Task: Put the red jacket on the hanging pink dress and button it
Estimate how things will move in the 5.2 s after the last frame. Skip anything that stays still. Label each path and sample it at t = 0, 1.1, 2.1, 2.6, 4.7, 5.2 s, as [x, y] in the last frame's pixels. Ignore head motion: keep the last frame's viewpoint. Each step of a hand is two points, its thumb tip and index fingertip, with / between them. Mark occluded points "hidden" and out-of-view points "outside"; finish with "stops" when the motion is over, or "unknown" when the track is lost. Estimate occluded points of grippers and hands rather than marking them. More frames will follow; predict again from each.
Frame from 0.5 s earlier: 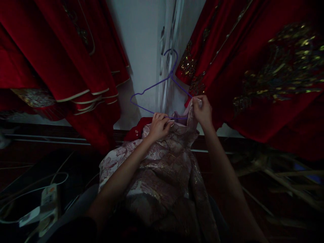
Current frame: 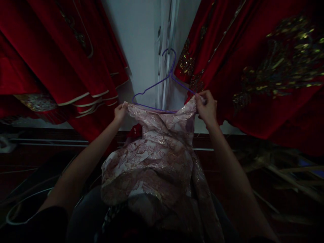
small red jacket: [136, 131] [136, 131] [123, 102] [139, 111] [135, 117] [136, 115]
left hand: [128, 101]/[129, 105] [139, 112]/[137, 113] [129, 76]/[130, 83] [154, 73]/[150, 74] [155, 78]/[155, 84] [153, 78]/[154, 85]
right hand: [197, 95]/[197, 97] [196, 95]/[197, 98] [198, 94]/[197, 97] [197, 95]/[196, 99] [169, 101]/[166, 104] [165, 105]/[170, 109]

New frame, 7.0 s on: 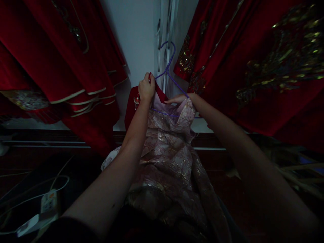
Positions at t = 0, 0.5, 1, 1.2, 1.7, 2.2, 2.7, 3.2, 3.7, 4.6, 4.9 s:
pink brocade dress: [163, 162] [163, 161] [163, 160] [161, 159] [161, 162] [162, 167] [152, 162] [158, 174] stops
purple plastic hanger: [167, 78] [166, 79] [170, 78] [170, 79] [171, 80] [170, 79] [168, 72] stops
small red jacket: [136, 105] [161, 97] [172, 95] [176, 95] [181, 97] [188, 102] [170, 100] [165, 101] stops
left hand: [154, 74]/[156, 75] [152, 74]/[152, 75] [155, 77]/[154, 78] [155, 77]/[154, 79] [156, 78]/[155, 81] [156, 79]/[155, 81] [152, 80]/[152, 82] [161, 106]/[161, 106] [159, 111]/[160, 105] [162, 111]/[163, 109] [162, 111]/[163, 109]

